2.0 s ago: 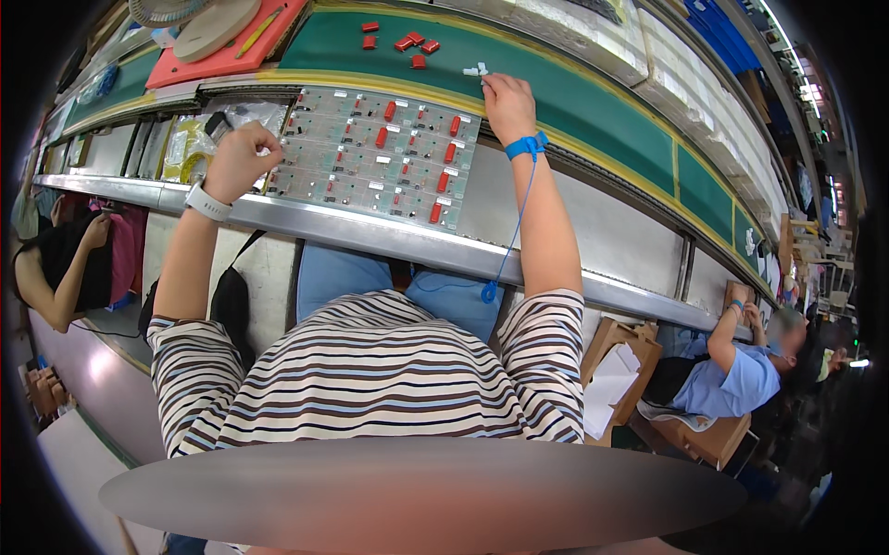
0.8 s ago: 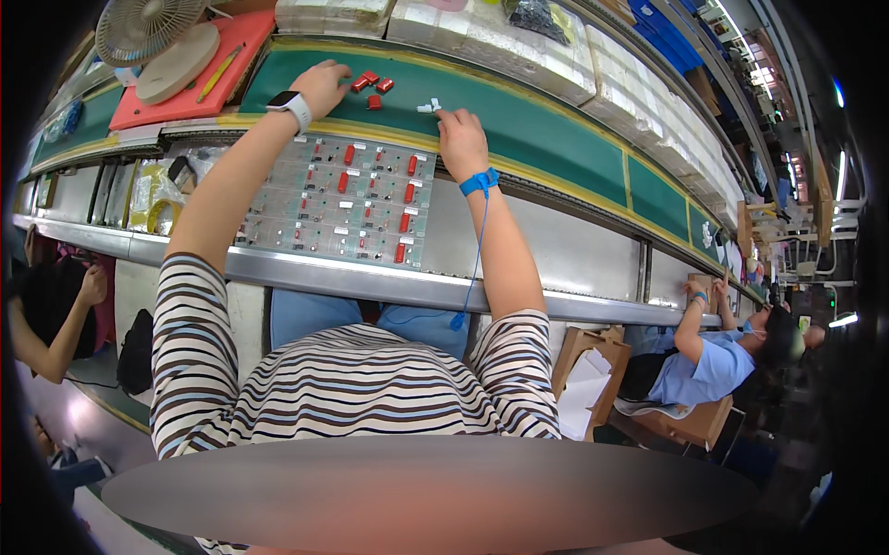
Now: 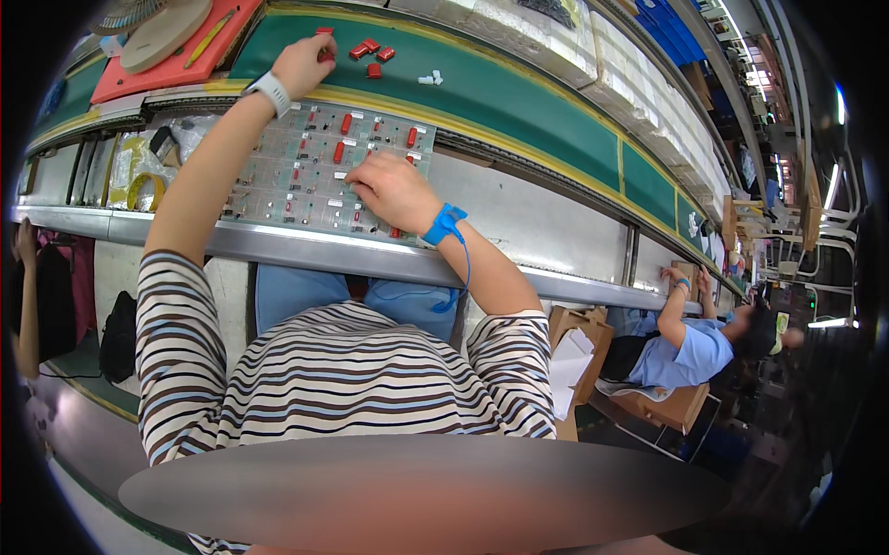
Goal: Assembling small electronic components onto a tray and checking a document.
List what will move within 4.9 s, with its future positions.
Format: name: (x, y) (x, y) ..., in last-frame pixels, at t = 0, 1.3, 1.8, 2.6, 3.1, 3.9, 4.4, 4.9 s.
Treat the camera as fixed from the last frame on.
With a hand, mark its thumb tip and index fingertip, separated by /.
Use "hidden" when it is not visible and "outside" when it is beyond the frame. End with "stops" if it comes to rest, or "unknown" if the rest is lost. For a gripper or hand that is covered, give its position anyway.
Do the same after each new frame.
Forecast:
red capacitor: (325, 54) (317, 170) (326, 183) stops
left hand: (328, 62)/(329, 52) (311, 185)/(315, 162) (319, 189)/(323, 172) (320, 185)/(321, 173) stops
right hand: (358, 188)/(355, 181) (354, 179)/(348, 175) (348, 176)/(353, 175) (346, 166)/(351, 167) (349, 167)/(358, 165) (441, 88)/(442, 86) (419, 82)/(417, 77) (418, 81)/(419, 80)

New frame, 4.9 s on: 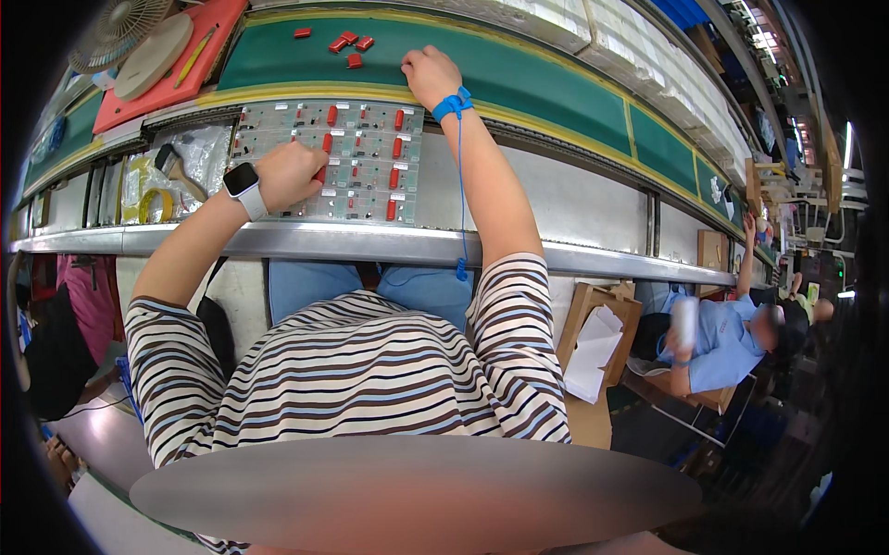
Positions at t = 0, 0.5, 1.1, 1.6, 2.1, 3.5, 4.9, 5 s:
red capacitor: (321, 173) (321, 175) (322, 171) (321, 170) (323, 170) (343, 169) (355, 172) (355, 172)
red capacitor: (354, 60) (354, 60) (354, 60) (354, 60) (354, 60) (354, 60) (326, 188) (331, 200)
small white connector: hidden hidden (389, 100) (359, 133) (376, 128) (340, 194) (359, 190) (359, 190)
left hand: (313, 180)/(313, 172) (313, 180)/(313, 171) (315, 181)/(316, 174) (318, 181)/(322, 168) (317, 183)/(322, 167) (341, 182)/(344, 165) (319, 199)/(324, 180) (324, 216)/(328, 193)
right hand: (405, 66)/(407, 65) (418, 62)/(421, 62) (401, 99)/(400, 94) (372, 138)/(372, 130) (387, 130)/(386, 122) (361, 193)/(363, 189) (420, 68)/(414, 59) (418, 68)/(413, 62)

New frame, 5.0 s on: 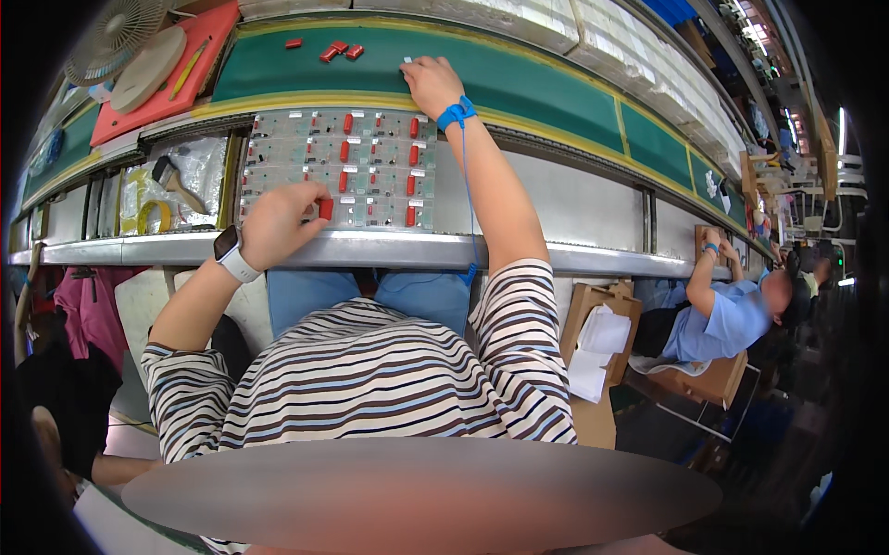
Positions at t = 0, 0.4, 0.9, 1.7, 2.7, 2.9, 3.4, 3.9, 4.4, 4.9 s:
red capacitor: (325, 208) (335, 213) (336, 215) (351, 221) (368, 219) stops
red capacitor: (328, 54) (328, 54) (328, 54) (328, 54) (289, 98) (294, 112) (299, 124) (299, 125) (306, 124) (314, 125)
small white connector: hidden hidden hidden (429, 71) (306, 114) (308, 113) (316, 113) stops
left hand: (319, 224)/(322, 201) (328, 224)/(332, 205) (325, 225)/(332, 207) (347, 220)/(341, 205) (296, 107)/(296, 91) (296, 126)/(299, 106) (297, 136)/(300, 122) (296, 134)/(298, 121) (301, 130)/(304, 119) (302, 80)/(305, 74)
right hand: (408, 75)/(403, 69) (413, 81)/(415, 79) (414, 82)/(416, 78) (431, 71)/(433, 63) (327, 133)/(325, 132) (330, 134)/(326, 133) (428, 79)/(428, 72) (409, 87)/(413, 80) (415, 91)/(420, 86) (364, 114)/(369, 109)

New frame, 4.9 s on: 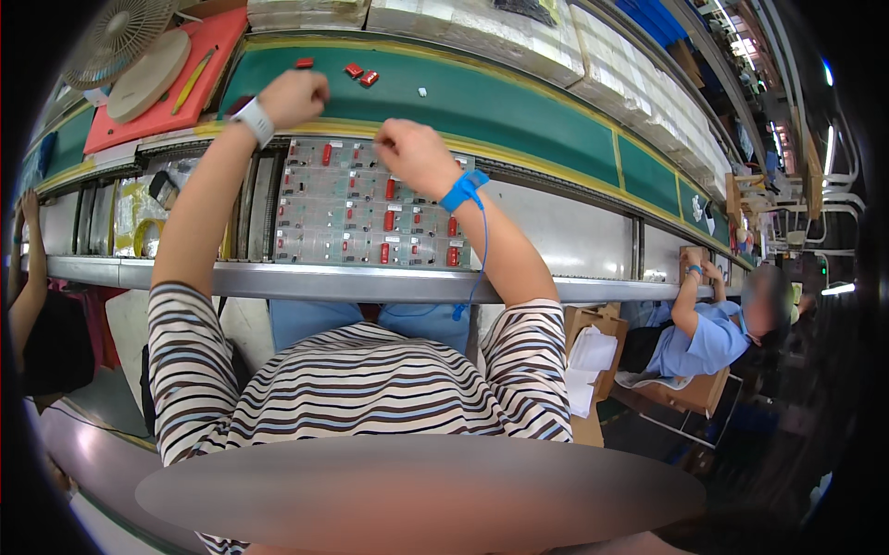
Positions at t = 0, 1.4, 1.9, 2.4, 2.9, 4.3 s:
red capacitor: (304, 62) (320, 182) (321, 183) (322, 183) (326, 182) (332, 182)
small white connector: (422, 92) (422, 92) (422, 92) (422, 92) (422, 92) (358, 207)
left hand: (316, 102)/(319, 96) (313, 193)/(316, 175) (314, 191)/(318, 176) (315, 188)/(312, 181) (313, 184)/(313, 177) (347, 82)/(349, 71)
right hand: (382, 146)/(386, 140) (348, 189)/(344, 186) (348, 189)/(345, 185) (348, 192)/(345, 188) (390, 118)/(389, 113) (367, 209)/(365, 201)

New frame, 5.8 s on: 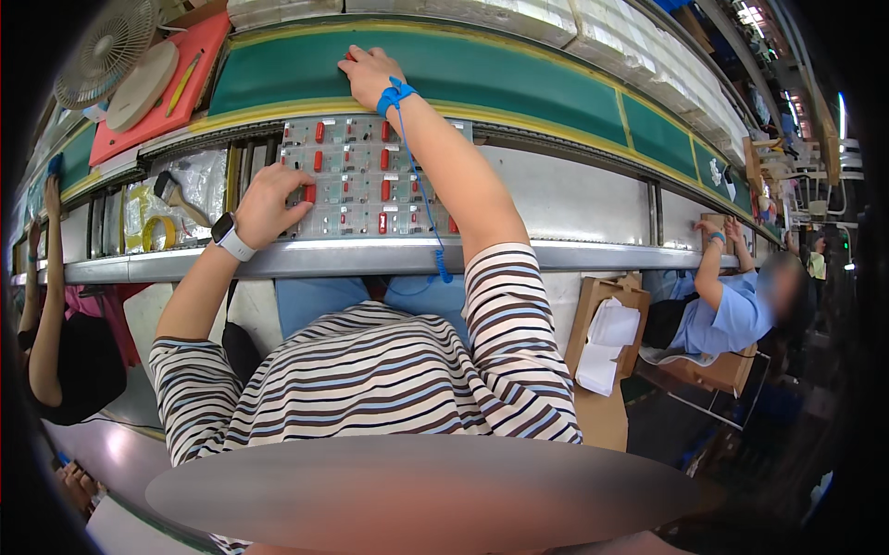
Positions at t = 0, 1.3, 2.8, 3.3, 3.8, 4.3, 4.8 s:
red capacitor: (382, 222) (382, 222) (382, 222) (382, 222) (382, 222) (382, 222) (443, 227)
red capacitor: (310, 193) (311, 193) (332, 194) stops
red capacitor: (350, 57) (375, 106) (350, 221) (351, 222) (349, 222) (349, 222) (340, 221)
left hand: (301, 205)/(306, 184) (303, 203)/(312, 183) (326, 181)/(333, 165) (308, 177)/(306, 166) (306, 176)/(303, 167) stops
right hand: (354, 73)/(346, 64) (374, 110)/(371, 96) (358, 229)/(353, 213) (358, 228)/(351, 214) (357, 199)/(345, 182) stops

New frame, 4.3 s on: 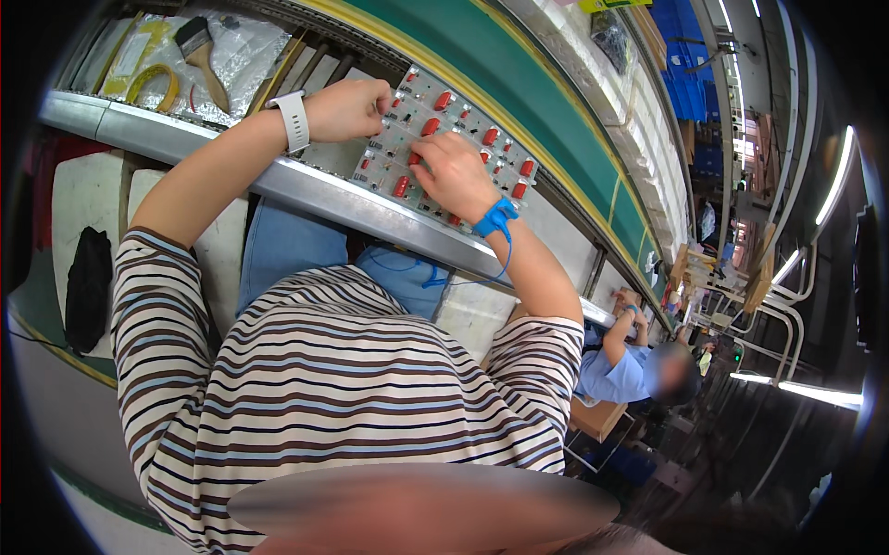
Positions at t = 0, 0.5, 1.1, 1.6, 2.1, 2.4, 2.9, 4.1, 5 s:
green circuit board panel: (446, 155) (450, 154) (535, 216) (586, 258) stops
red capacitor: hidden hidden (576, 258) (614, 295) stops
red capacitor: (454, 219) (507, 245) (560, 273) (603, 303) (603, 303) (603, 303) (603, 303) hidden hidden
red capacitor: (443, 101) (451, 101) (560, 189) (611, 250) stops
red capacitor: (431, 126) (438, 128) (549, 208) (603, 264) stops
red capacitor: (414, 158) (418, 158) (533, 225) (595, 277) stops
red capacitor: (400, 186) (401, 183) (516, 242) (587, 292) stops
left hand: (379, 122)/(377, 111) (377, 124)/(372, 112) (456, 147)/(436, 142) (415, 92)/(406, 90) (101, 57)/(102, 53) unknown
right hand: (416, 169)/(415, 149) (414, 169)/(416, 152) (436, 222)/(447, 214) (529, 247)/(534, 245) (498, 216)/(502, 208) (495, 211)/(500, 202) (470, 217)/(487, 200) (584, 290)/(583, 291) (600, 288)/(598, 287)

